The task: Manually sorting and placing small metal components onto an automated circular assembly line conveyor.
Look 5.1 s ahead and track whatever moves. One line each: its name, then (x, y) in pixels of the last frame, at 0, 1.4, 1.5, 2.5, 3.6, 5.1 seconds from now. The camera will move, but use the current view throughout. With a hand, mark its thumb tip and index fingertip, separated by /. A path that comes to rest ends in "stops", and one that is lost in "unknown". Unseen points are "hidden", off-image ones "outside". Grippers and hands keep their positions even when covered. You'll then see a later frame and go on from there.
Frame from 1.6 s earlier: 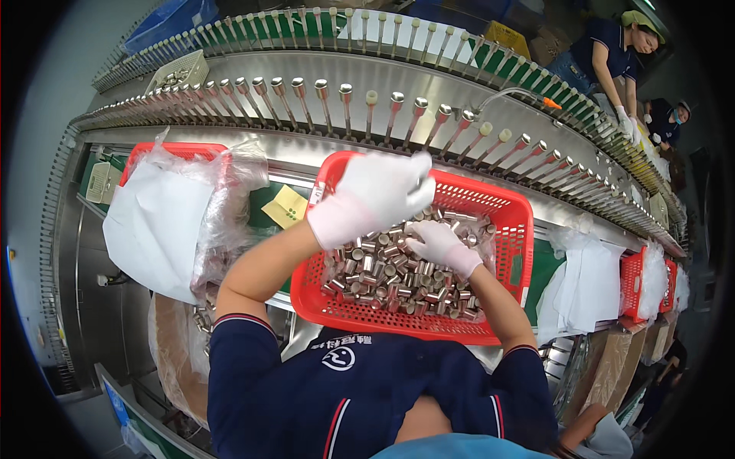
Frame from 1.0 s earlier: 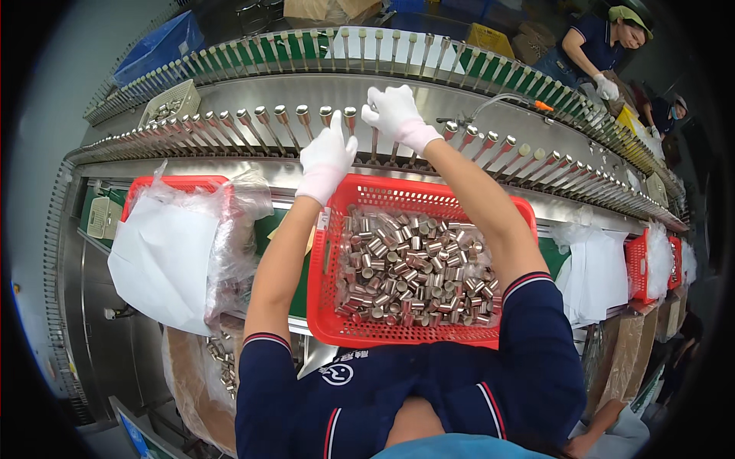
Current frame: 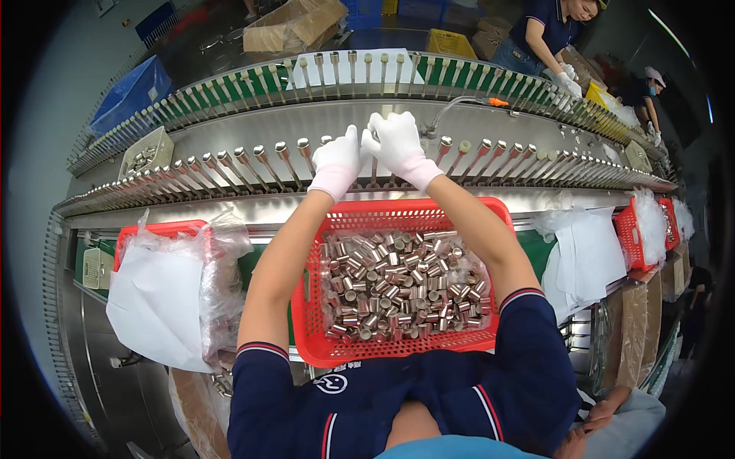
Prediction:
left hand: (361, 151)/(348, 132) (430, 131)/(419, 127) (430, 128)/(419, 125) (624, 210)/(631, 237) (436, 264)/(427, 260) (381, 137)/(366, 124)
right hand: (367, 136)/(377, 135) (421, 285)/(422, 281) (420, 282)/(420, 279) (431, 276)/(431, 273) (434, 269)/(434, 274) (421, 219)/(424, 211)

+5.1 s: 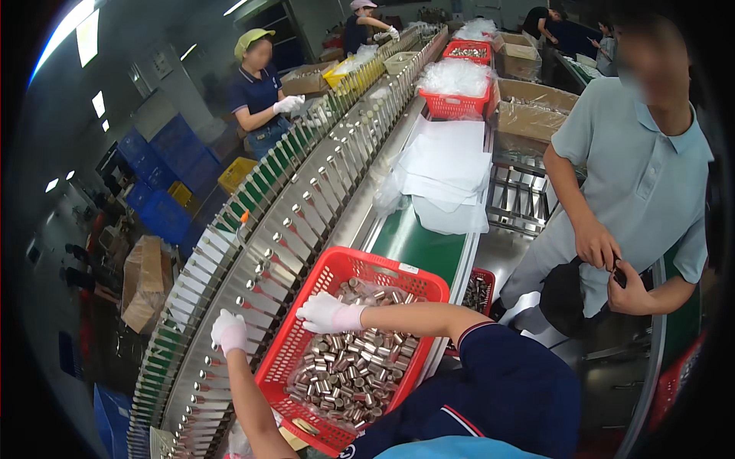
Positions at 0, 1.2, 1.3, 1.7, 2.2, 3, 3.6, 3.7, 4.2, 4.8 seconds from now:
left hand: (241, 314)/(229, 316) (269, 309)/(260, 309) (257, 299)/(246, 299) (265, 282)/(258, 289) (270, 289)/(254, 281) (339, 330)/(335, 335) (332, 326)/(331, 329) (329, 325)/(328, 327) (248, 343)/(238, 346) (268, 306)/(263, 307)
right hand: (306, 325)/(304, 319) (254, 273)/(259, 267) (257, 298)/(263, 290) (289, 267)/(287, 257) (279, 235)/(286, 229) (307, 229)/(315, 224) (310, 177)/(317, 171) (319, 180)/(319, 173) (297, 185)/(304, 181) (334, 311)/(330, 307)

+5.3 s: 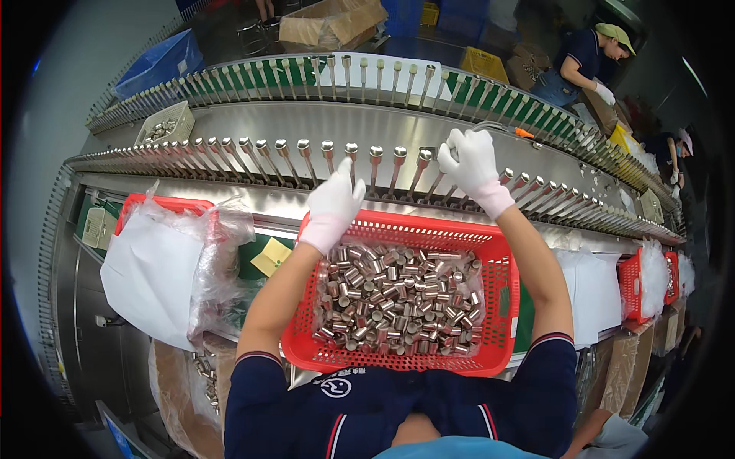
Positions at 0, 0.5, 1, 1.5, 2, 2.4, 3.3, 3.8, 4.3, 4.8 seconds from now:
left hand: (362, 184)/(348, 169) (395, 160)/(387, 153) (305, 148)/(292, 139) (389, 226)/(370, 223) (338, 275)/(337, 267) (336, 149)/(327, 144) (337, 150)/(330, 151) (365, 292)/(355, 286) (307, 154)/(295, 143) (363, 280)/(350, 273)
right hand: (441, 152)/(450, 153) (413, 291)/(415, 278) (430, 281)/(430, 273) (415, 272)/(413, 267) (313, 148)/(321, 137) (344, 150)/(353, 145) (426, 163)/(431, 158) (356, 174)/(351, 152) (325, 191)/(338, 180) (364, 158)/(370, 138)

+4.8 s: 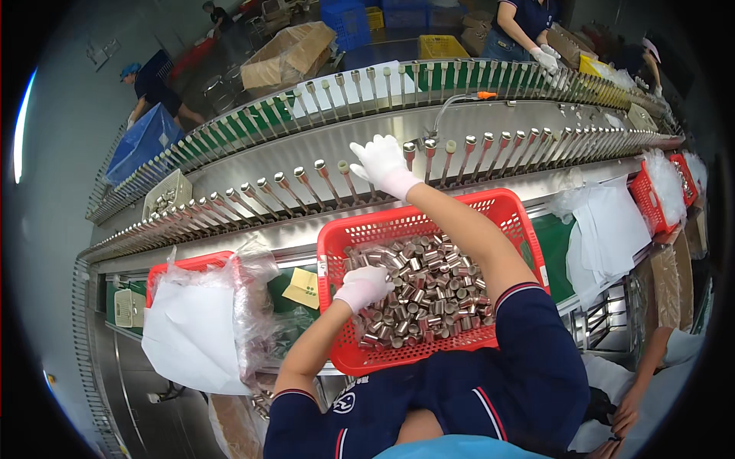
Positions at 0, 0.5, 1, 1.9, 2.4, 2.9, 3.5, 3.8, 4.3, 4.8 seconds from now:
left hand: (391, 276)/(378, 274) (367, 155)/(355, 155) (425, 124)/(417, 130) (400, 273)/(395, 275) (403, 271)/(396, 275) (376, 170)/(368, 156) (442, 145)/(435, 147) (432, 248)/(418, 243) (374, 161)/(363, 157) (418, 253)/(403, 245)
right hand: (360, 168)/(361, 149) (408, 276)/(416, 267) (449, 269)/(450, 264) (363, 159)/(372, 158) (340, 165)/(342, 154) (378, 160)/(387, 156) (431, 265)/(432, 258) (401, 169)/(397, 155) (394, 205)/(407, 199) (428, 149)/(435, 146)

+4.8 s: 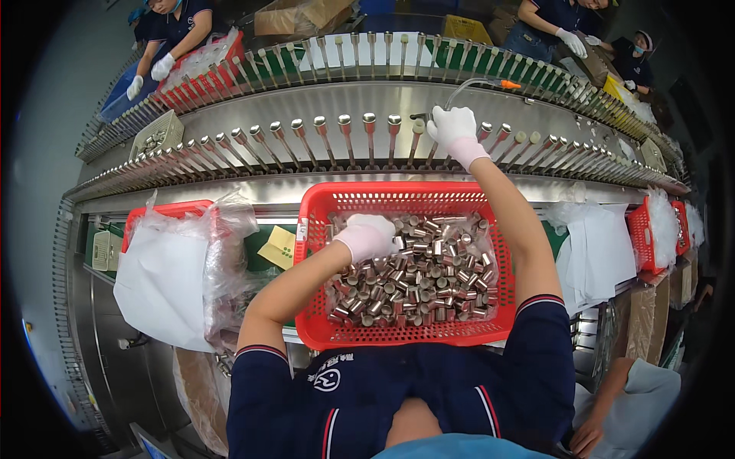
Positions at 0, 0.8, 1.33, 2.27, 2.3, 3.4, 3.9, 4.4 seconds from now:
left hand: (403, 235)/(389, 223) (445, 204)/(433, 195) (477, 126)/(473, 125) (288, 136)/(278, 134) (295, 130)/(286, 128) (556, 136)/(560, 124) (366, 239)/(365, 240) (386, 122)/(378, 115)
right hand: (433, 125)/(442, 123) (456, 125)/(463, 122) (456, 245)/(461, 238) (410, 219)/(422, 221) (409, 237)/(419, 237) (416, 253)/(415, 252) (384, 126)/(390, 115) (413, 218)/(425, 213)

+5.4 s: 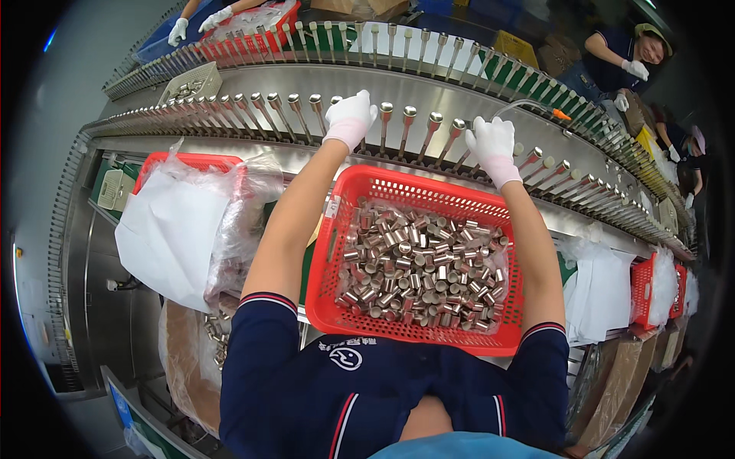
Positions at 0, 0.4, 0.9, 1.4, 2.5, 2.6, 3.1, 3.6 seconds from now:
silver metal cap: hidden hidden hidden hidden (428, 99) (387, 111) hidden hidden
silver metal cap: hidden hidden hidden hidden hidden hidden (461, 109) (514, 128)
left hand: (373, 109)/(359, 99) (435, 175)/(418, 172) (430, 124)/(422, 121) (415, 245)/(406, 240) (441, 169)/(441, 160) (433, 206)/(433, 201) (385, 111)/(375, 113) (412, 234)/(400, 226)
right hand: (471, 130)/(480, 133) (431, 121)/(437, 110) (462, 134)/(470, 132) (411, 115)/(418, 108) (413, 105)/(408, 87) (389, 114)/(391, 101) (450, 109)/(450, 107) (498, 123)/(508, 126)

